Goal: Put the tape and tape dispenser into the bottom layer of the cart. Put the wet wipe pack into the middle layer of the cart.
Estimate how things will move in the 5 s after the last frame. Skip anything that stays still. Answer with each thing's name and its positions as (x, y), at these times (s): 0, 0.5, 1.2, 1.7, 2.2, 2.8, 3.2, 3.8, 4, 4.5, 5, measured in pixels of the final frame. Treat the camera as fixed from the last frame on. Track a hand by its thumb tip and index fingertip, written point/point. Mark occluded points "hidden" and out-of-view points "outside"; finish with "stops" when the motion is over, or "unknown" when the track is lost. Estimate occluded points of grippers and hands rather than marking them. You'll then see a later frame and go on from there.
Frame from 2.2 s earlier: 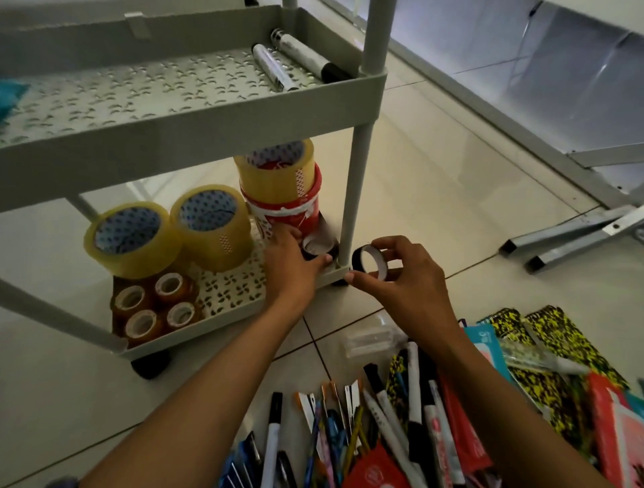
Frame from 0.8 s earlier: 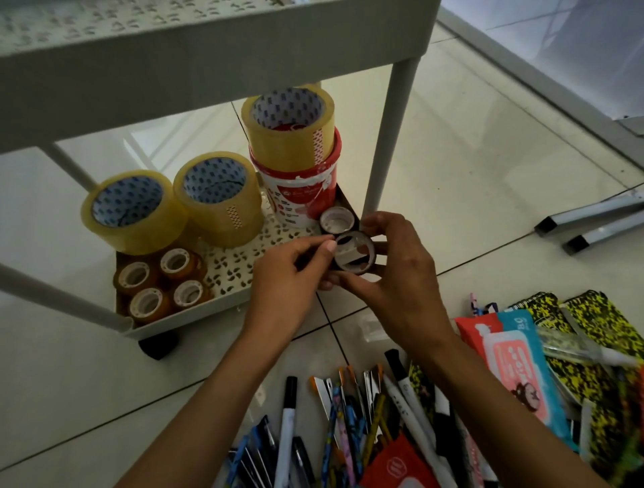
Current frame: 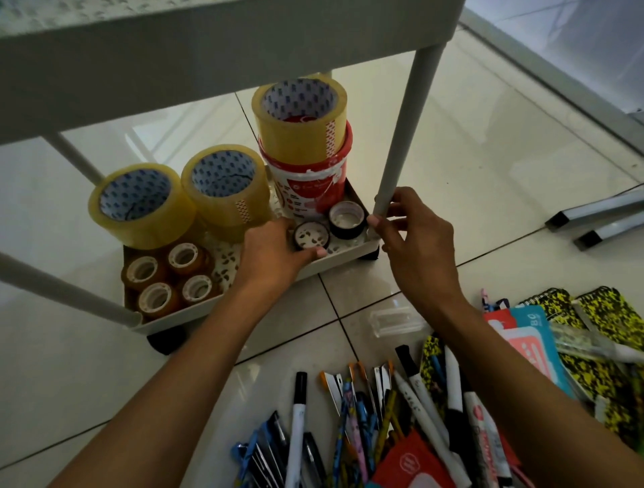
red and teal wet wipe pack: (411, 468) (411, 468) (411, 468) (411, 468) (411, 468) (411, 468) (411, 468) (411, 468) outside outside (434, 484)
left hand: (322, 243)/(299, 225) (316, 238)/(300, 224) outside outside outside outside outside outside outside outside outside
right hand: (375, 210)/(379, 196) (376, 215)/(380, 197) outside outside outside outside outside outside outside outside outside

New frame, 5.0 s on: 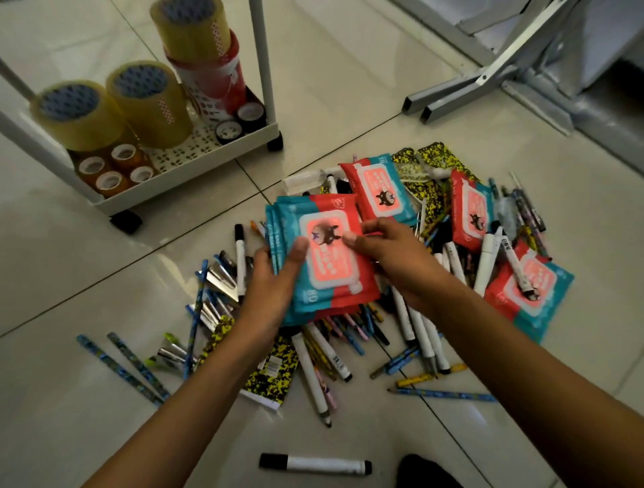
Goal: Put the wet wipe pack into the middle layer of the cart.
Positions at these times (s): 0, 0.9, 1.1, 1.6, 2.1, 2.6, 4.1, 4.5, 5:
red and teal wet wipe pack: (327, 252) (323, 216) (329, 215) hidden hidden hidden hidden hidden hidden
red and teal wet wipe pack: (379, 190) (402, 202) (386, 208) (395, 215) (400, 215) (397, 219) hidden hidden hidden
red and teal wet wipe pack: (472, 210) (472, 210) (472, 210) (467, 211) (459, 207) (544, 229) (404, 224) hidden hidden
red and teal wet wipe pack: (529, 289) (529, 289) (529, 289) (529, 289) (529, 289) (529, 289) (451, 230) (299, 222) (140, 264)
left hand: (308, 244)/(296, 236) (325, 210)/(298, 206) (350, 197)/(331, 197) (398, 204)/(364, 198) (408, 204)/(369, 195) (405, 207)/(371, 197) (406, 216)/(375, 203) (264, 245)/(236, 204) (138, 295)/(106, 242)
right hand: (347, 233)/(349, 232) (418, 186)/(428, 183) (409, 197)/(417, 193) (463, 199)/(491, 199) (449, 195)/(487, 188) (534, 221)/(559, 227) (466, 219)/(454, 203) (283, 219)/(298, 177) (138, 277)/(121, 219)

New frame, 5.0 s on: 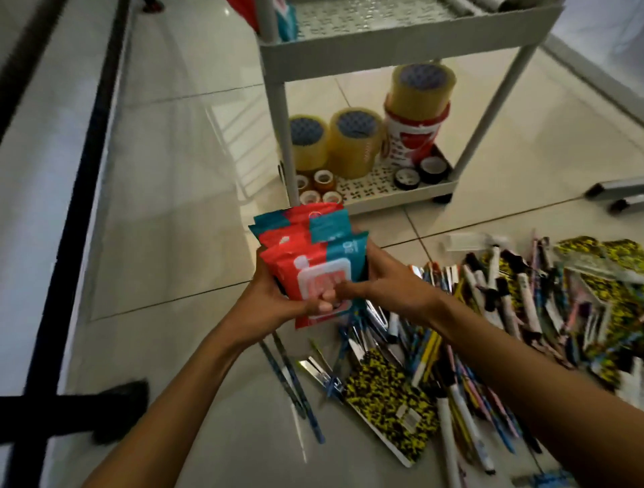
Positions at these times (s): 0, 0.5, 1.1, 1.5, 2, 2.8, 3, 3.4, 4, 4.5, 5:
red and teal wet wipe pack: (320, 279) (310, 287) (311, 287) (329, 228) (435, 53) outside outside outside outside outside outside
left hand: (326, 310)/(307, 254) (322, 311)/(277, 241) (320, 310)/(289, 254) (325, 248)/(291, 190) (212, 53)/(261, 99) outside outside outside outside outside outside
right hand: (335, 295)/(330, 241) (329, 303)/(323, 229) (324, 296)/(323, 238) (331, 239)/(335, 197) (433, 55)/(393, 80) outside outside outside outside outside outside

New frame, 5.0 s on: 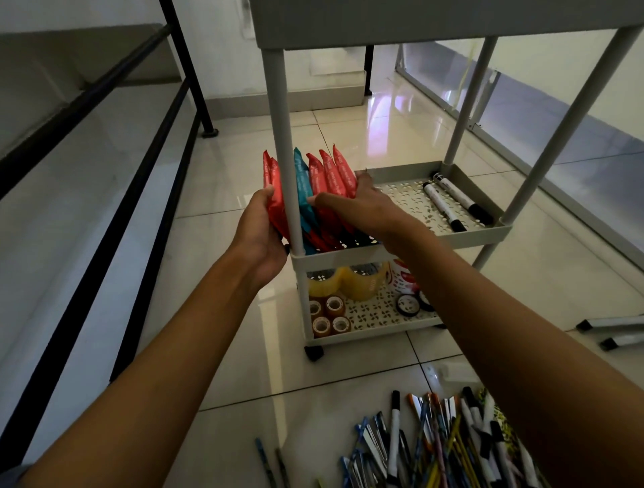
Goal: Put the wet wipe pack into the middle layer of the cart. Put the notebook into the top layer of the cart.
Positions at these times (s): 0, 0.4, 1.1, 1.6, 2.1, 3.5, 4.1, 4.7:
yellow and black speckled notebook: hidden hidden (499, 422) (499, 422) (499, 422) (611, 477) outside (541, 487)
left hand: (272, 189)/(299, 191) (256, 232)/(260, 228) outside outside outside/(396, 483) (451, 481)/(442, 457) outside/(525, 464) (557, 476)/(515, 436)
right hand: (310, 198)/(348, 176) (361, 209)/(376, 185) outside outside (551, 441)/(543, 429) (629, 448)/(619, 437) (580, 460)/(569, 456) (623, 418)/(640, 416)

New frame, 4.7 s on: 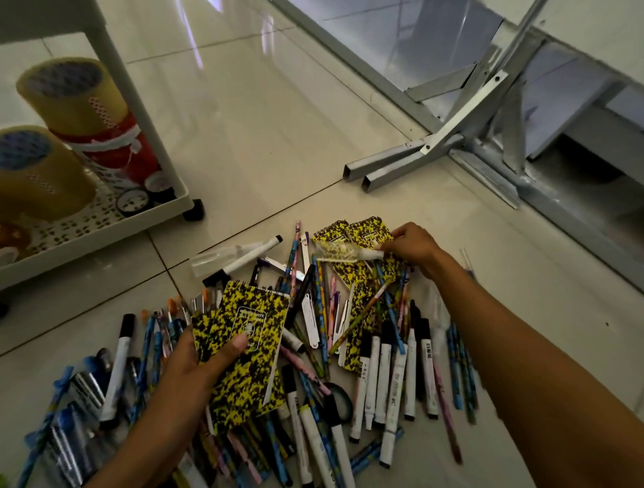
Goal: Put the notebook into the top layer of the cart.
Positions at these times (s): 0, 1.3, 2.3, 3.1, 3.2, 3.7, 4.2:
yellow and black speckled notebook: (245, 350) (222, 363) hidden hidden hidden hidden hidden
pair of yellow and black speckled notebooks: (360, 250) (362, 240) (250, 389) (228, 398) (221, 396) hidden hidden
yellow and black speckled notebook: (362, 327) (362, 327) (362, 327) (370, 281) (370, 260) (181, 396) outside
left hand: (245, 332)/(234, 306) (217, 344)/(205, 310) (241, 370)/(219, 329) (219, 386)/(200, 339) (214, 386)/(196, 339) (87, 393)/(121, 359) outside
right hand: (371, 246)/(388, 239) (358, 230)/(364, 220) (394, 291)/(379, 273) (376, 249)/(369, 242) (373, 228)/(367, 217) (157, 335)/(168, 323) outside

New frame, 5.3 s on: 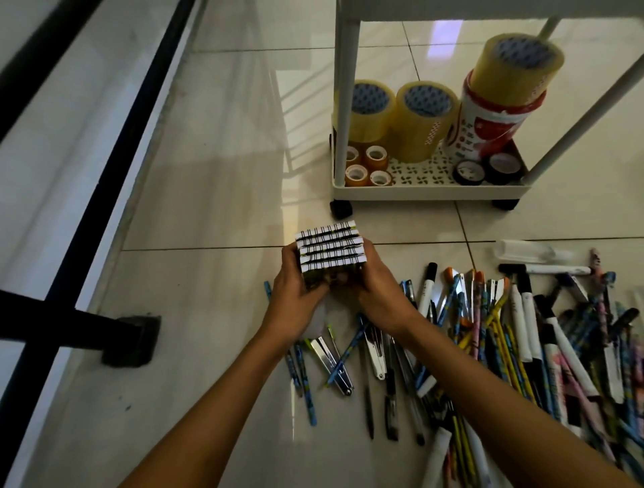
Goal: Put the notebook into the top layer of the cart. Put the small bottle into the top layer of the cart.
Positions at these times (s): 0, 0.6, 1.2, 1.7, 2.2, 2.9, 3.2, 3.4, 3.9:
yellow and black speckled notebook: (333, 272) (373, 178) hidden hidden hidden hidden hidden hidden hidden
left hand: (328, 279)/(311, 242) (369, 183)/(346, 122) unknown
right hand: (337, 280)/(341, 236) (394, 180)/(387, 140) unknown

